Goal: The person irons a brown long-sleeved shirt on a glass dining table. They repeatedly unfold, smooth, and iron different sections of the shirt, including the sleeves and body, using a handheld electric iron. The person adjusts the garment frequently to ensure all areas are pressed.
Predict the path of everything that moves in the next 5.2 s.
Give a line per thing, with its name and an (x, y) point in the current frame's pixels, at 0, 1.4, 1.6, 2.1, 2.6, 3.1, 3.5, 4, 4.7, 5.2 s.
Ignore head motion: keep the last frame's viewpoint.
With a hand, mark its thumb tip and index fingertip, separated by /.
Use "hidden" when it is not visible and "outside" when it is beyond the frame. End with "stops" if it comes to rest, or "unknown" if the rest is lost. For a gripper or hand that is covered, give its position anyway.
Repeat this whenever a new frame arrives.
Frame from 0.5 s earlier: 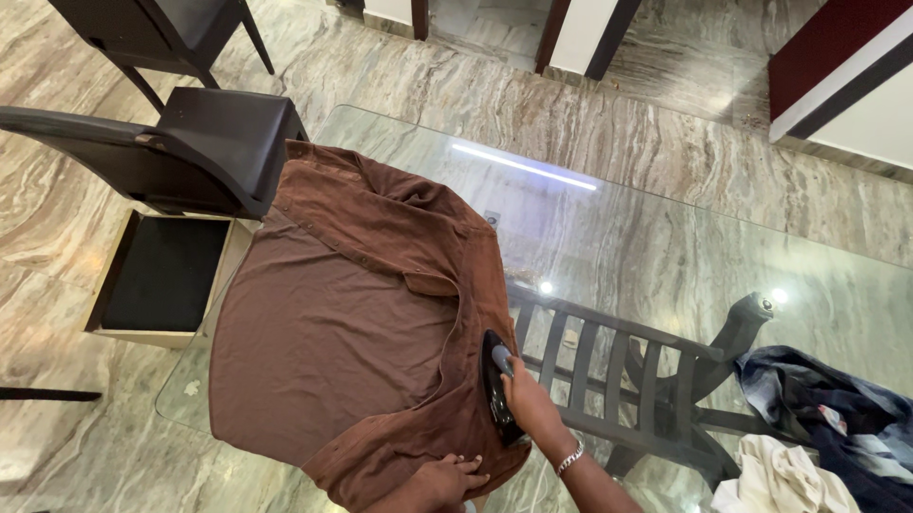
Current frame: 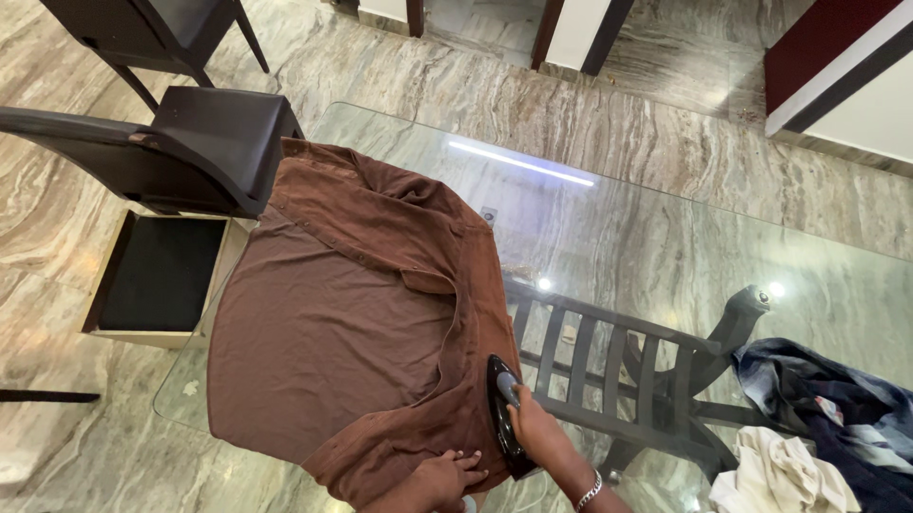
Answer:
black handheld electric iron: (508, 413) (533, 411) (531, 378) (491, 328) (481, 323) (478, 312) (483, 313) (478, 303) (473, 299) (472, 297)
brown long-sleeved shirt: (428, 269) (435, 281) (427, 277) (411, 270) stops
left hand: outside/(487, 475) (495, 423)/(494, 411) (469, 349)/(485, 323) (439, 318)/(444, 316) (441, 323)/(437, 312) (433, 341)/(442, 304) stops
right hand: (511, 405)/(517, 387) (539, 403)/(546, 383) (530, 371)/(543, 352) (490, 320)/(499, 306) (483, 316)/(493, 303) (480, 305)/(492, 292) (487, 307)/(498, 292) (484, 296)/(495, 281) (476, 291)/(488, 276) (474, 287)/(486, 273)

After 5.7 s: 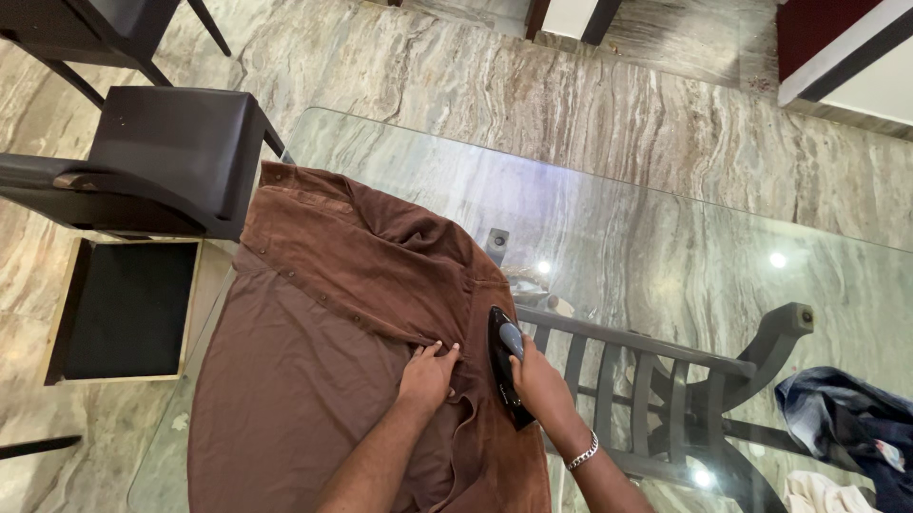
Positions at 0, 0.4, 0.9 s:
black handheld electric iron: (509, 362) (507, 338) (520, 374)
right hand: (514, 356)/(526, 333) (511, 330)/(526, 311) (524, 367)/(540, 345)

